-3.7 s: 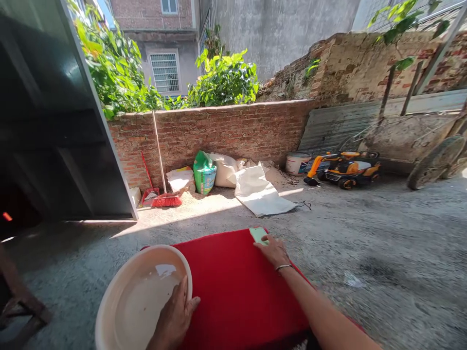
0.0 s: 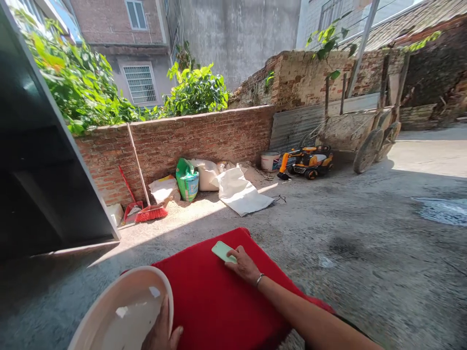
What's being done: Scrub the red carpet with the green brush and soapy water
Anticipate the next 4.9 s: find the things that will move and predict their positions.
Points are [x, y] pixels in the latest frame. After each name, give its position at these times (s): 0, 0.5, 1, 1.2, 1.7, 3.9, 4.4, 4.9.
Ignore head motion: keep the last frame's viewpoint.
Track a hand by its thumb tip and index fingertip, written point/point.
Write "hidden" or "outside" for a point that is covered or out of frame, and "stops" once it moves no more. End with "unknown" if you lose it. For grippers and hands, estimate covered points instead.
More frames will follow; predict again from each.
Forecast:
green scrub brush: [224, 253] [279, 241] [237, 267] [236, 267] [269, 253] [290, 267] [286, 270] [258, 268]
right hand: [224, 264]/[224, 258] [276, 246]/[277, 247] [241, 281]/[238, 275] [239, 279]/[239, 274] [267, 261]/[268, 260] [279, 259]/[290, 270] [274, 263]/[284, 272] [253, 260]/[252, 264]

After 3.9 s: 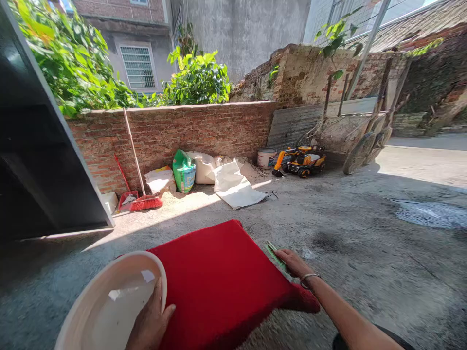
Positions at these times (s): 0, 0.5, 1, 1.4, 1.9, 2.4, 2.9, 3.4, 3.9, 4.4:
green scrub brush: [277, 256] [273, 259] [249, 256] [201, 290] [189, 295] stops
right hand: [268, 249]/[277, 258] [263, 252]/[271, 260] [244, 248]/[243, 252] [200, 289]/[197, 278] [187, 296]/[188, 282] [185, 300]/[186, 279] [188, 295]/[186, 279] [186, 295]/[186, 275] [186, 296]/[184, 279] [186, 295]/[183, 279]

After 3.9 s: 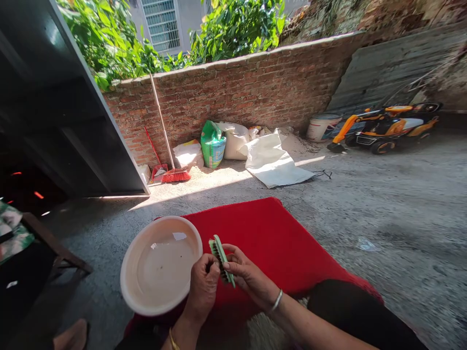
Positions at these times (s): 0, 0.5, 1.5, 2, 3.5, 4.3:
green scrub brush: [222, 261] [222, 260] [221, 262] [221, 261] [236, 247] [226, 287]
left hand: [219, 259]/[215, 269] [221, 255]/[215, 268] [217, 257]/[212, 256] [217, 257]/[210, 255] [169, 270]/[176, 274] [178, 259]/[181, 261]
right hand: [221, 264]/[217, 247] [222, 263]/[216, 248] [221, 265]/[215, 248] [220, 266]/[215, 250] [239, 257]/[234, 250] [231, 303]/[226, 289]

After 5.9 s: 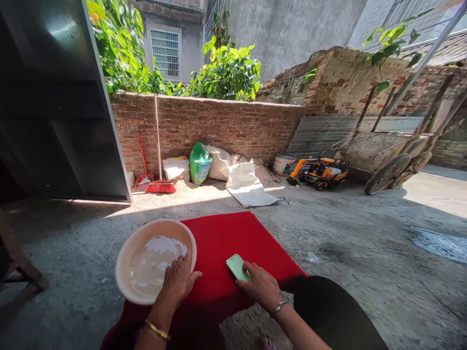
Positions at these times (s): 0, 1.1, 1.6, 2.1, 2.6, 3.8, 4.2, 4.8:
green scrub brush: [239, 267] [247, 236] [217, 237] [228, 228] [228, 225] hidden hidden [218, 223]
left hand: [192, 272]/[189, 254] [193, 263]/[190, 252] [192, 262]/[186, 251] [193, 265]/[186, 252] [194, 269]/[187, 255] [190, 284]/[187, 263] [190, 279]/[185, 259] [190, 277]/[186, 255]
right hand: [241, 281]/[240, 276] [235, 240]/[241, 233] [219, 247]/[218, 241] [229, 236]/[230, 234] [230, 234]/[230, 232] unknown

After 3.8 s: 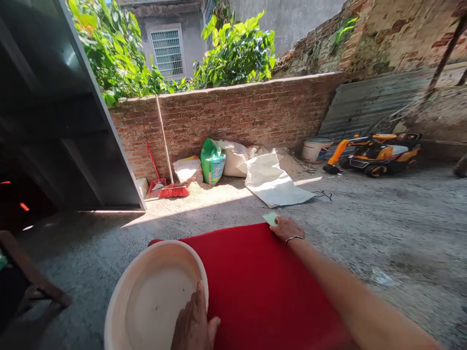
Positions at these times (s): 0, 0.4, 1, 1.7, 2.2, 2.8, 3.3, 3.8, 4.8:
green scrub brush: hidden hidden [237, 237] [260, 236] [248, 247] [310, 244] [260, 259] [278, 262] [324, 270]
left hand: [206, 320]/[202, 288] [206, 313]/[200, 283] [205, 313]/[200, 279] [200, 311]/[193, 278] [198, 308]/[192, 277] [204, 310]/[195, 276] [201, 309]/[193, 278] [209, 310]/[202, 274] [212, 315]/[201, 279]

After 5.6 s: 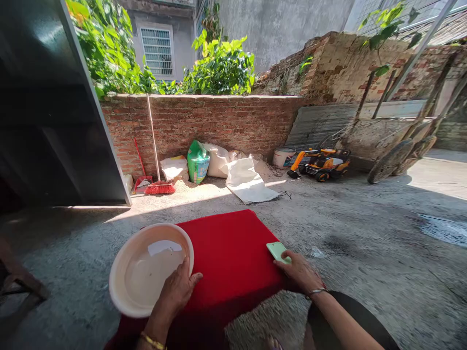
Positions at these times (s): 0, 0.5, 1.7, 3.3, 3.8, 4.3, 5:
green scrub brush: [279, 253] [203, 297] hidden hidden hidden [206, 242] [261, 226]
left hand: [196, 274]/[187, 258] [195, 272]/[186, 258] [193, 274]/[186, 256] [191, 277]/[184, 259] [195, 276]/[188, 257] [197, 268]/[190, 254] [196, 264]/[187, 247]
right hand: [278, 260]/[278, 262] [205, 317]/[200, 302] unknown

